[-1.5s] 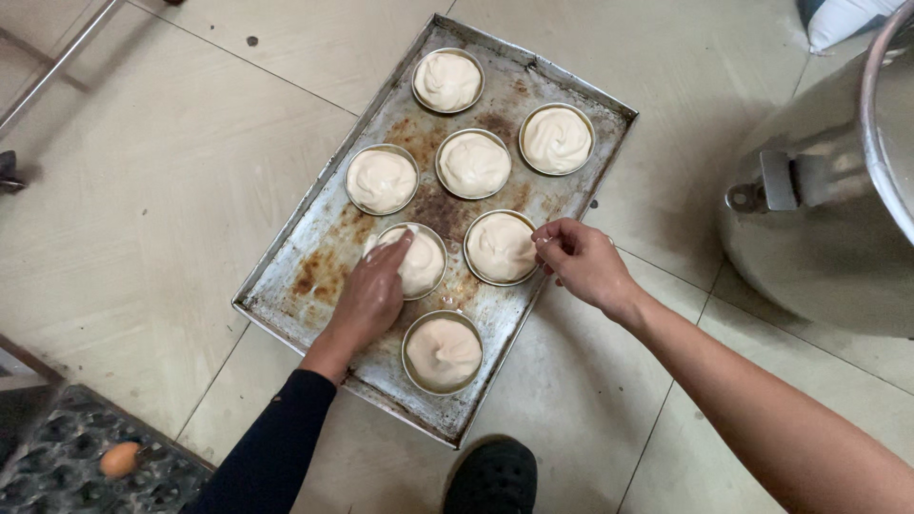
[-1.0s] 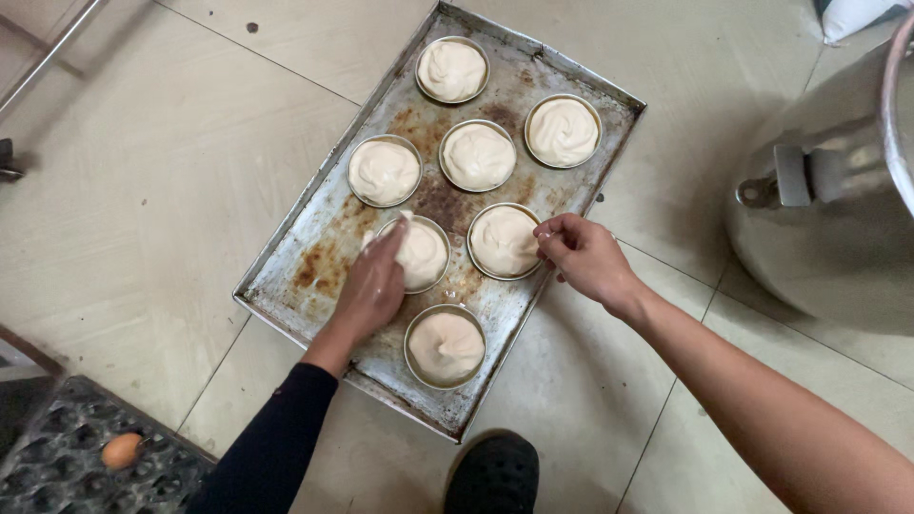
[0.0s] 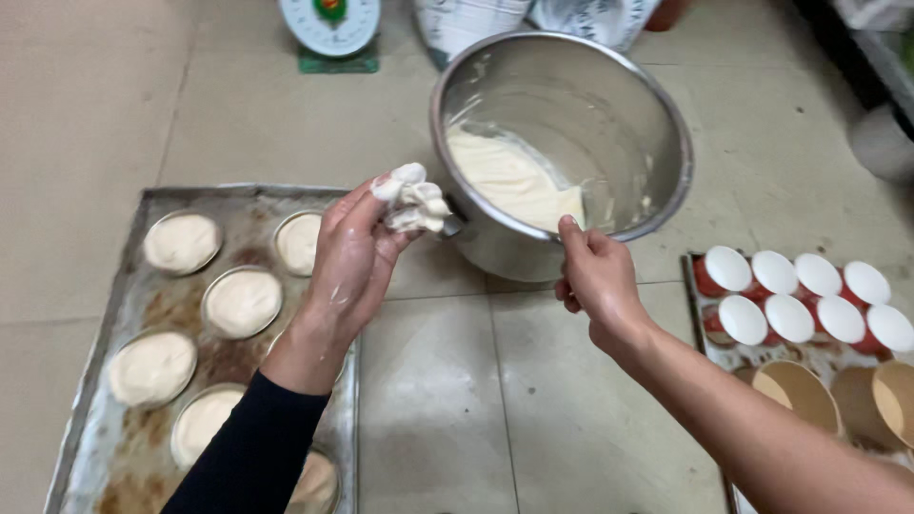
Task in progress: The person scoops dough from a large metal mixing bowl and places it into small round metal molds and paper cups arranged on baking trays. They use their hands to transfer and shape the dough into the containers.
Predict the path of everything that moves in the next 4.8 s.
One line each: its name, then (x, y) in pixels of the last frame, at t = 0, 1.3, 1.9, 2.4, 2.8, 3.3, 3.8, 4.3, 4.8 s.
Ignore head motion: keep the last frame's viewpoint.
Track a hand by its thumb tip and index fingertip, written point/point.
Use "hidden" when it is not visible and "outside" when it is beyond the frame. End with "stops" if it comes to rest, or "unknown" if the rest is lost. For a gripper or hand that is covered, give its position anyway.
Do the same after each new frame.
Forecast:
large steel mixing bowl: (557, 150) (487, 262) (480, 266) (485, 264) (481, 264) (482, 249) (555, 185) (557, 214) (557, 214)
small dollop of dough: hidden hidden hidden hidden hidden (560, 345) (504, 309) (292, 436) (313, 486)
left hand: (383, 184)/(414, 173) (475, 272)/(466, 262) (467, 295)/(474, 291) (463, 320)/(464, 317) (484, 319)/(486, 318) (550, 321)/(555, 335) (462, 272)/(489, 279) (262, 428)/(279, 409) (309, 483)/(314, 454)
right hand: (568, 220)/(570, 263) (621, 217)/(632, 211) (598, 220)/(607, 212) (597, 221)/(602, 214) (594, 225)/(604, 215) (599, 216)/(606, 212) (655, 240)/(665, 228) (531, 328)/(513, 351) (432, 345)/(436, 359)

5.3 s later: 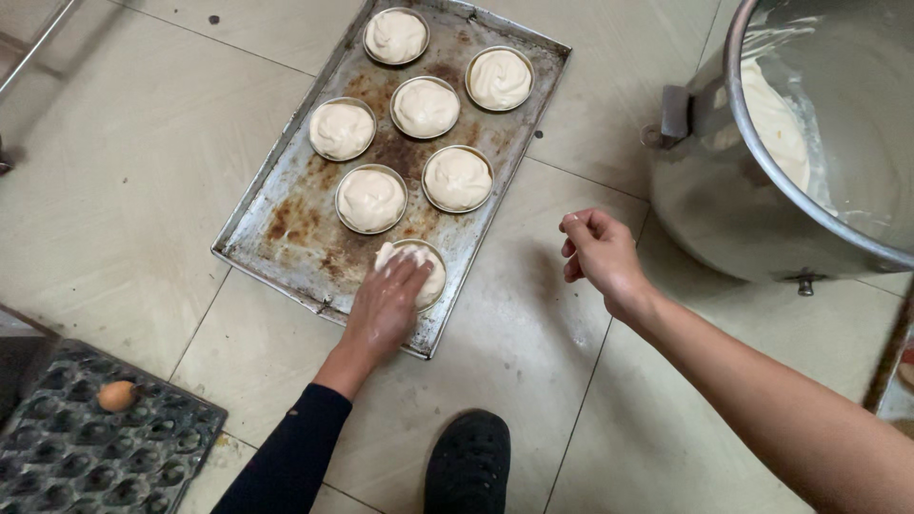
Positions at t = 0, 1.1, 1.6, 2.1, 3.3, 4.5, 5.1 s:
left hand: (405, 297)/(425, 267) (389, 284)/(402, 243) (385, 286)/(394, 244) (395, 314)/(406, 274) (383, 160)/(405, 159) outside outside
right hand: (570, 217)/(563, 233) (556, 222)/(552, 236) (551, 221)/(548, 235) (548, 221)/(543, 234) (602, 186)/(594, 204) outside outside

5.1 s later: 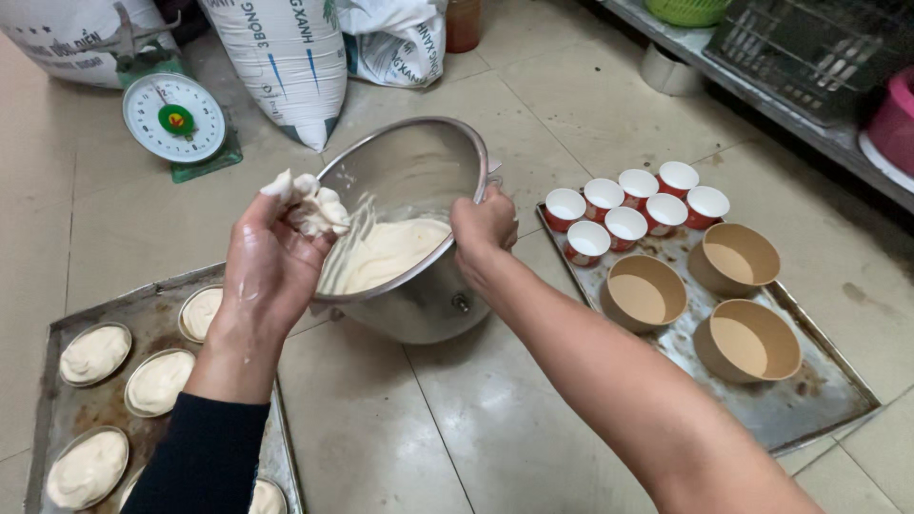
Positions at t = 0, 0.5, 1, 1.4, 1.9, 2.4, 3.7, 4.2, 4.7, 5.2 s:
large steel mixing bowl: (407, 228) (640, 283) outside outside outside outside outside outside outside outside
baking tray holding paper cups and bowls: (700, 307) (700, 307) (700, 307) (700, 307) (700, 307) (700, 307) (593, 321) (607, 289) (691, 272) (691, 272)
left hand: (280, 181)/(306, 186) (601, 130)/(622, 149) outside outside outside outside (714, 226)/(725, 236) (691, 213)/(701, 223) outside outside
right hand: (468, 211)/(469, 201) (791, 221)/(832, 227) outside outside outside outside (684, 392)/(682, 401) (674, 363)/(664, 346) outside outside

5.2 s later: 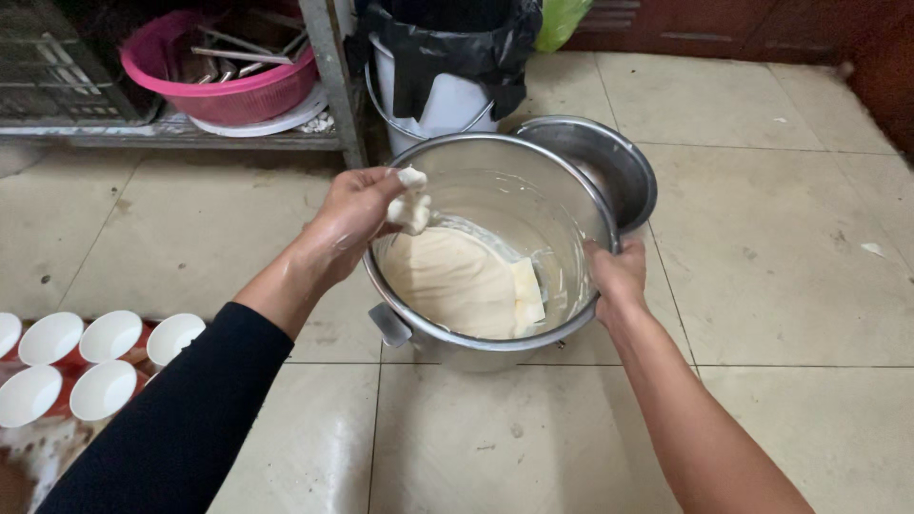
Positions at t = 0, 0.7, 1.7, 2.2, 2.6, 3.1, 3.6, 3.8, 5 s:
large steel mixing bowl: (491, 250) (348, 282) (290, 316) (285, 318) (280, 318) (278, 300) (424, 208) (462, 201) (445, 209)
handful of dough: hidden hidden hidden hidden hidden (389, 374) (270, 340) (202, 315) (171, 290)
left hand: (412, 171)/(424, 189) (348, 283)/(353, 274) (375, 307)/(374, 304) (362, 364)/(364, 362) (361, 358)/(366, 352) (382, 345)/(396, 349) (244, 294)/(290, 294) (168, 276)/(212, 268) (155, 263)/(165, 289)
right hand: (586, 242)/(608, 238) (386, 220)/(419, 213) (358, 262)/(373, 267) (348, 269)/(361, 273) (340, 267)/(357, 271) (347, 255)/(361, 263) (505, 236)/(503, 224) (535, 251)/(545, 241) (268, 284)/(270, 300)

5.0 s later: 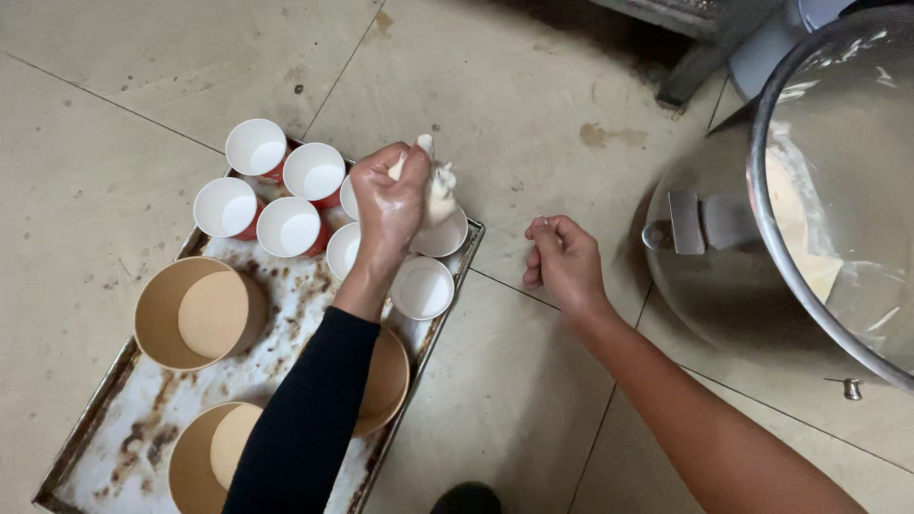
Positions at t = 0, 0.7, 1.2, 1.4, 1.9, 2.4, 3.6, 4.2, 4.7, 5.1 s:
large steel mixing bowl: (807, 214) (807, 214) (807, 214) (822, 215) (785, 230) (735, 259) (827, 191) (874, 189) outside outside
handful of dough: (434, 193) (461, 242) stops
handful of dough: hidden hidden hidden hidden hidden hidden (818, 398) (759, 343) (458, 294) (455, 267)
left hand: (422, 149)/(423, 185) (371, 94)/(381, 132) outside outside (636, 224)/(621, 219) (649, 304)/(638, 303) (791, 316)/(829, 351) (641, 214)/(701, 214) (395, 228)/(443, 214) (433, 218)/(438, 244)
right hand: (537, 221)/(528, 240) (528, 202)/(526, 208) outside outside outside outside outside outside (686, 248)/(680, 240) (591, 273)/(588, 273)

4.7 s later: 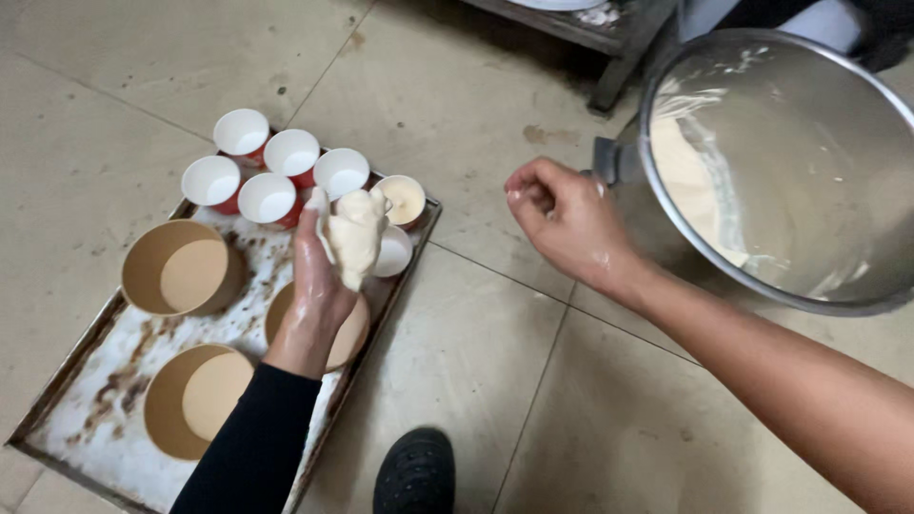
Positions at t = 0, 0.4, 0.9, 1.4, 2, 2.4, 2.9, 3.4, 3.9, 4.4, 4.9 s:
large steel mixing bowl: (771, 174) (771, 174) (771, 174) (771, 174) (682, 187) (601, 226) (553, 250) (554, 232) (555, 231) (559, 226) (627, 165)
handful of dough: (356, 233) (369, 230) (382, 267) stops
handful of dough: hidden hidden hidden hidden hidden hidden hidden hidden hidden (556, 293) (591, 314)
left hand: (318, 197)/(361, 191) (362, 203)/(367, 225) (369, 198)/(374, 206) (449, 34)/(452, 98) (857, 97)/(822, 132) (631, 214)/(613, 225) (611, 192)/(609, 176) (571, 225)/(573, 218) (563, 264)/(560, 261) (572, 285)/(570, 287) (584, 258)/(629, 276)
right hand: (516, 193)/(518, 191) (484, 238)/(485, 241) (471, 228)/(472, 229) (721, 164)/(729, 159) (846, 248)/(861, 231) (747, 201)/(773, 216) (689, 217)/(707, 222) (685, 197)/(702, 207) (669, 198)/(690, 207) (676, 195)/(697, 206) (767, 194)/(763, 184)

